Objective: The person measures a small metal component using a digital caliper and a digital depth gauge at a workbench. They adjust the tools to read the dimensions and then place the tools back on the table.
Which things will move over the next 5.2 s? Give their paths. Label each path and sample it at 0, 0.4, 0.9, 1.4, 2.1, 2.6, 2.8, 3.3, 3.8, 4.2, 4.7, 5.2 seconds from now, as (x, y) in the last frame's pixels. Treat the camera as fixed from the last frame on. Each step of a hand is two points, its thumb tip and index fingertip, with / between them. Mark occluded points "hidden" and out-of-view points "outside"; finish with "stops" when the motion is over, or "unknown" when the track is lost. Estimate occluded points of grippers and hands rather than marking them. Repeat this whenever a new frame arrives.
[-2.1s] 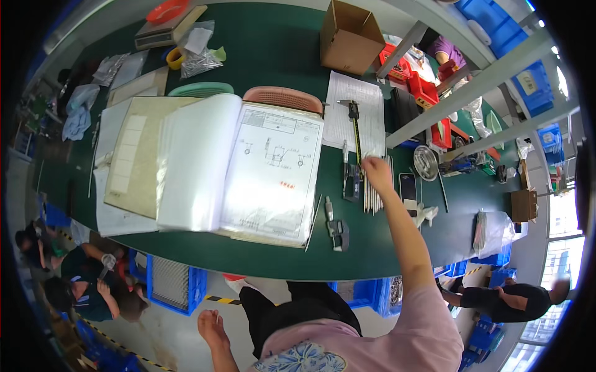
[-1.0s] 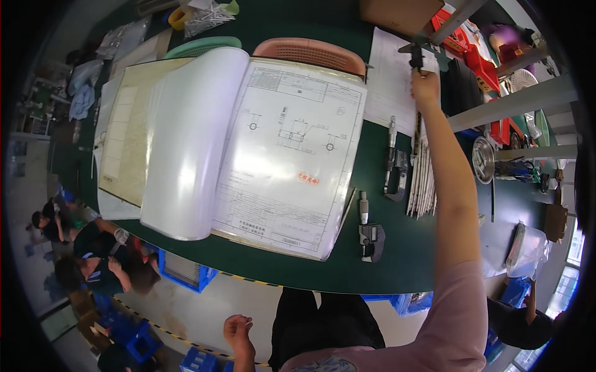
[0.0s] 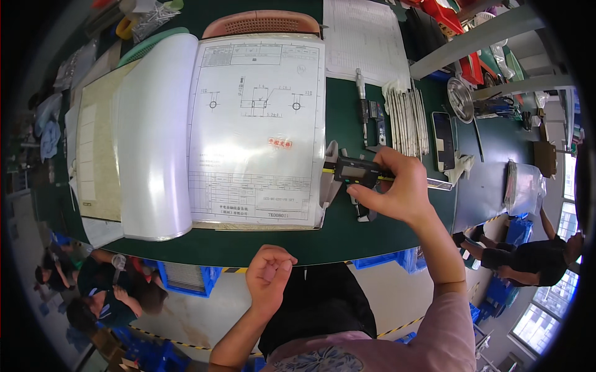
digital caliper: (363, 173) (360, 186) (354, 218) (350, 191) (352, 186) (348, 189) (351, 215) (352, 187) (346, 189) (340, 187) (338, 193) (335, 194)
small metal pin: hidden hidden hidden hidden (297, 238) (297, 237) (291, 239) (307, 230) (303, 230) (297, 229) stops
left hand: (289, 264)/(288, 260) (289, 266)/(286, 261) (281, 255)/(278, 250) (269, 252)/(264, 248) (295, 244)/(287, 231) (298, 241)/(284, 215) (293, 242)/(279, 217) (306, 235)/(287, 202) (304, 237)/(285, 204) (302, 239)/(292, 216) (298, 236)/(290, 229) (293, 237)/(290, 227)
right hand: (356, 190)/(382, 179) (355, 201)/(376, 185) (377, 217)/(378, 187) (368, 203)/(376, 176) (364, 205)/(372, 173) (363, 208)/(366, 177) (366, 213)/(371, 181) (365, 203)/(369, 171) (361, 208)/(366, 176) (357, 206)/(368, 181) (354, 207)/(364, 182) (350, 211)/(360, 184)

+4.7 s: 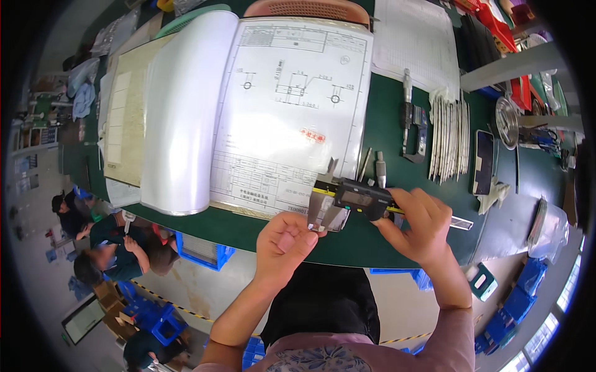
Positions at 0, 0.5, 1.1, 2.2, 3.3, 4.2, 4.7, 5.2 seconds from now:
digital caliper: (365, 201) (363, 201) (362, 201) (353, 205) (345, 212) (361, 205) (355, 205) (349, 207)
small metal pin: (316, 228) (312, 229) hidden (308, 231) (301, 228) (305, 230) (305, 229) (300, 228)
right hand: (379, 217)/(395, 193) (374, 220)/(390, 195) (373, 220)/(387, 196) (361, 227)/(373, 207) (348, 237)/(359, 220) (362, 230)/(375, 214) (356, 231)/(372, 217) (356, 230)/(375, 215)

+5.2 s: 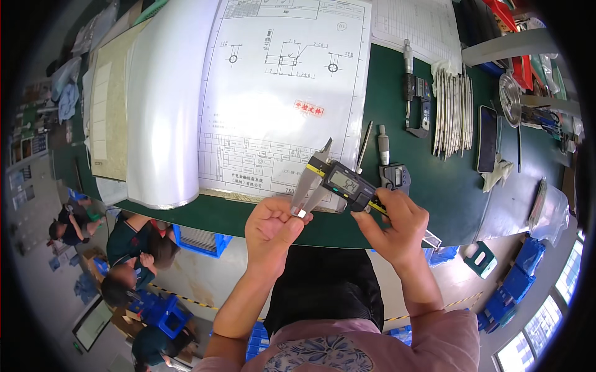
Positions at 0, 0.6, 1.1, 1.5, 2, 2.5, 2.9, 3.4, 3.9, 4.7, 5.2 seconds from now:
digital caliper: (350, 187) (351, 183) (355, 184) (358, 186) (362, 183) (369, 187) (369, 189) (356, 190) (361, 192) (355, 193) (363, 191)
small metal pin: (298, 213) (297, 211) (305, 215) (308, 217) (306, 223) (318, 219) (321, 221) (306, 217) (311, 218) (307, 220) (313, 222)
left hand: (297, 223)/(294, 209) (297, 220)/(295, 211) (303, 224)/(308, 209) (303, 227)/(309, 214) (304, 229)/(309, 215) (313, 228)/(318, 214) (315, 230)/(319, 216) (303, 226)/(299, 211) (306, 224)/(305, 216) (302, 227)/(302, 218) (305, 229)/(304, 222)
right hand: (359, 211)/(379, 195) (358, 210)/(373, 189) (362, 212)/(376, 193) (362, 214)/(379, 195) (368, 211)/(387, 194) (375, 214)/(391, 195) (373, 216)/(393, 199) (368, 213)/(387, 194) (365, 215)/(383, 197) (361, 217)/(378, 193) (368, 215)/(380, 192)

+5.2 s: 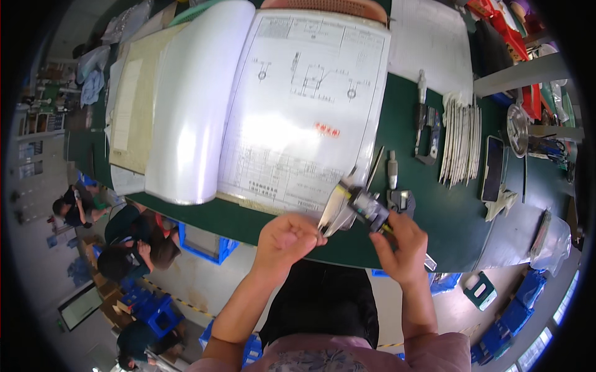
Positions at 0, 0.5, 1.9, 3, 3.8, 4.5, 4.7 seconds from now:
small metal pin: (321, 233) (329, 227) (321, 227) (320, 227) (327, 223) stops
left hand: (313, 239)/(313, 232) (317, 227)/(326, 227) (311, 238)/(316, 221) (315, 231)/(315, 223) (315, 231)/(322, 220) (319, 231)/(328, 220) (320, 230)/(330, 218)
right hand: (373, 233)/(387, 212) (376, 231)/(393, 212) (376, 228)/(399, 216) (371, 228)/(392, 215) stops

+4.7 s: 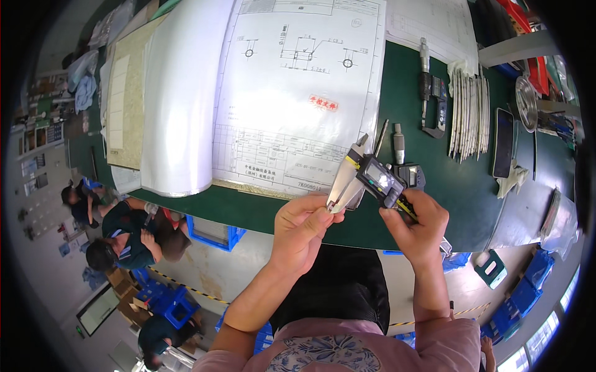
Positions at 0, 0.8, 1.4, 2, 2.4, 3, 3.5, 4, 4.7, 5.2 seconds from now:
small metal pin: (332, 206) (326, 212) (321, 214) (325, 212) (326, 207) (330, 208) (328, 213) (332, 215) (338, 217) (333, 215)
left hand: (323, 215)/(332, 200) (316, 212)/(326, 204) (311, 212)/(325, 206) (300, 211)/(308, 204) (304, 210)/(314, 198) (309, 214)/(317, 206) (321, 220)/(318, 207) (327, 226)/(316, 208) (332, 225)/(318, 211) (326, 222)/(328, 209)

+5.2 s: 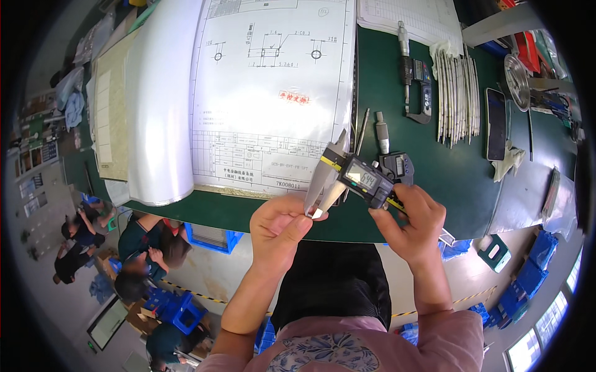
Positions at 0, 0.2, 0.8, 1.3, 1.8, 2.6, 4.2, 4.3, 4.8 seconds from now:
left hand: (305, 221)/(307, 207) (307, 221)/(309, 209) (311, 219)/(315, 209) (312, 220)/(314, 206) (306, 221)/(307, 207) (306, 220)/(307, 212) (292, 218)/(298, 208) stops
right hand: (374, 209)/(396, 192) (373, 209)/(394, 188) (375, 207)/(397, 189) (377, 208)/(401, 192) (374, 207)/(397, 192) (373, 205)/(390, 181) (366, 204)/(388, 186) stops

